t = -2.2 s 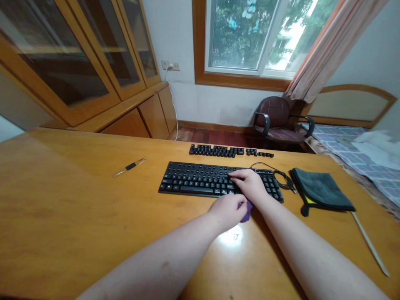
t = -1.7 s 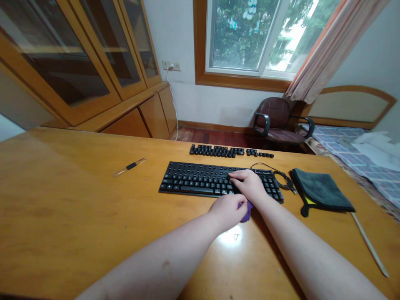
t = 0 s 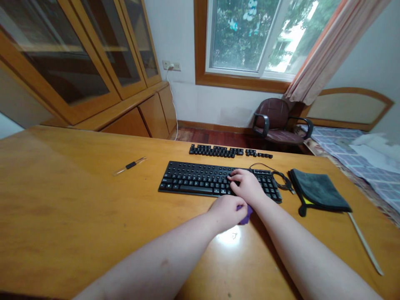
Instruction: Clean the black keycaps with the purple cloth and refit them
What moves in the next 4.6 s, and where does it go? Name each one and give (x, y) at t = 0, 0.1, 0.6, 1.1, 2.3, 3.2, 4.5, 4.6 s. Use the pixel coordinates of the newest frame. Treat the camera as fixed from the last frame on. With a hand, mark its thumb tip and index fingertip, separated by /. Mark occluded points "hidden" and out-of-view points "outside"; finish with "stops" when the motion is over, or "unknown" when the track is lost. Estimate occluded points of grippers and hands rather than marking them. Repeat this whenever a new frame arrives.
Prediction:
purple cloth: (246, 215) (247, 218) (230, 192) (227, 187) (228, 191) (225, 189) (230, 185) (230, 186)
black keycap: hidden hidden hidden (234, 157) (235, 173) hidden (227, 178) (227, 177)
left hand: (244, 208)/(243, 217) (246, 208)/(246, 217) (226, 177)/(236, 181) (220, 175)/(228, 171) (227, 175)/(230, 174) (224, 173)/(227, 173) (224, 173)/(233, 173) (224, 172)/(234, 172)
right hand: (232, 181)/(227, 181) (233, 181)/(228, 181) (244, 171)/(241, 168) (234, 159)/(233, 153) (237, 175)/(230, 167) (231, 181)/(229, 176) (243, 173)/(247, 171) (245, 171)/(242, 174)

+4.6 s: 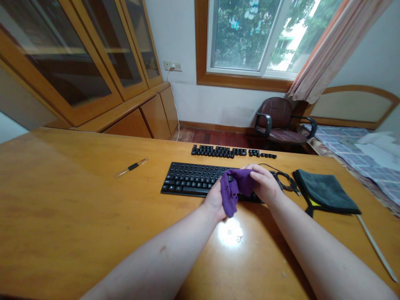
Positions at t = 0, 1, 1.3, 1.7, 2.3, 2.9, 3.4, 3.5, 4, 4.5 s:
black keycap: (231, 178) (232, 180) hidden hidden hidden hidden hidden hidden hidden (244, 170)
left hand: (227, 173)/(238, 173) (233, 176)/(236, 175) (234, 177)/(236, 177) (233, 177)/(235, 177) (236, 182)/(232, 180) (231, 179)/(225, 179) (233, 180)/(229, 179) (233, 180)/(229, 179) (233, 179)/(232, 179) (230, 176)/(231, 174)
right hand: (250, 172)/(247, 175) (234, 184)/(234, 181) (234, 185)/(234, 183) (233, 188)/(232, 181) (236, 182)/(234, 182) (238, 179)/(233, 178) (233, 185)/(232, 178) (232, 185)/(231, 179) (233, 183)/(232, 182) (246, 169)/(241, 168)

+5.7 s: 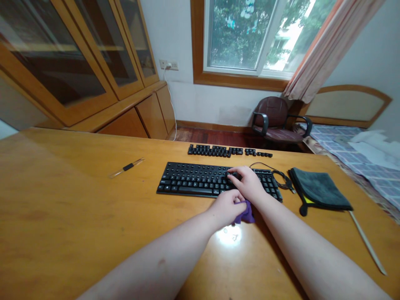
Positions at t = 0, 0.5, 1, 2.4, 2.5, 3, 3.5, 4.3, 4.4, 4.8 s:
purple cloth: (246, 213) (248, 237) (248, 238) (226, 188) (227, 188) (228, 191) (226, 190) (231, 190) (230, 191) (228, 198)
black keycap: hidden hidden hidden (228, 155) (228, 155) (228, 155) (234, 169) (239, 172) (237, 173) (236, 177)
left hand: (243, 208)/(243, 207) (249, 231)/(246, 228) (249, 230)/(246, 227) (223, 178)/(227, 176) (226, 178)/(228, 176) (225, 177)/(229, 178) (220, 174)/(229, 173) (230, 181)/(232, 175) (223, 179)/(231, 179) (223, 180)/(231, 180)
right hand: (230, 176)/(228, 173) (225, 178)/(223, 176) (225, 179)/(222, 178) (240, 161)/(238, 158) (237, 158)/(234, 155) (230, 158)/(229, 155) (237, 169)/(235, 165) (241, 174)/(239, 171) (240, 176)/(238, 172) (237, 179)/(237, 178)

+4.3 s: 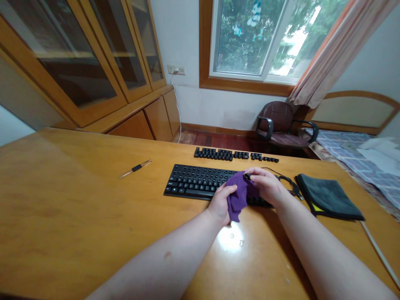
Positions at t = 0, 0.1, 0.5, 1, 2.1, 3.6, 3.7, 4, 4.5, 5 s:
purple cloth: (239, 194) (237, 195) (235, 202) (237, 202) (236, 193) (237, 192) (239, 192) (238, 191) stops
black keycap: (247, 177) (245, 178) (245, 182) (242, 183) (234, 179) hidden hidden hidden hidden hidden
right hand: (249, 178)/(246, 175) (248, 180)/(246, 176) (245, 184)/(245, 182) (243, 187)/(241, 184) (249, 176)/(240, 181) (241, 181)/(239, 176) (241, 180)/(240, 175) (240, 182)/(237, 179) stops

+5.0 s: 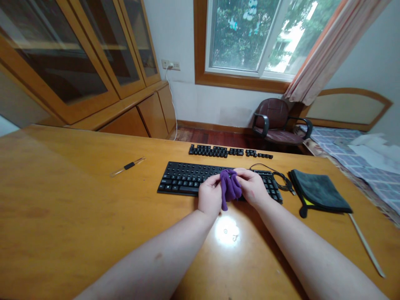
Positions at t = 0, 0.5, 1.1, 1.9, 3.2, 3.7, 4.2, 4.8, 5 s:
purple cloth: (229, 187) (231, 186) (230, 189) (228, 185) (229, 193) (238, 217) stops
black keycap: hidden hidden hidden (234, 177) (238, 168) (230, 173) (220, 176) stops
left hand: (227, 179)/(228, 174) (227, 180)/(227, 174) (224, 183)/(227, 179) (225, 180)/(224, 174) (229, 183)/(229, 183) (238, 208)/(243, 214) stops
right hand: (233, 178)/(230, 176) (234, 175)/(231, 175) (231, 178)/(227, 179) (232, 176)/(227, 171) (239, 172)/(237, 166) (231, 175)/(228, 170) (221, 178)/(218, 177) stops

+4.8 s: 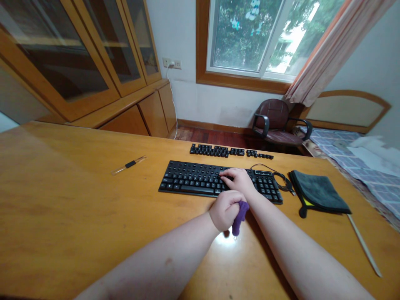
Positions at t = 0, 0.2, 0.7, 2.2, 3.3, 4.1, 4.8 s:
purple cloth: (240, 217) (240, 217) (240, 216) hidden (196, 165) hidden (208, 180)
black keycap: hidden hidden hidden (227, 155) (227, 156) (222, 172) (216, 172)
right hand: (222, 178)/(219, 176) (222, 178)/(219, 177) (222, 180)/(219, 179) (216, 194)/(217, 174) (229, 159)/(227, 154) (223, 177)/(224, 172) (218, 175)/(217, 170)

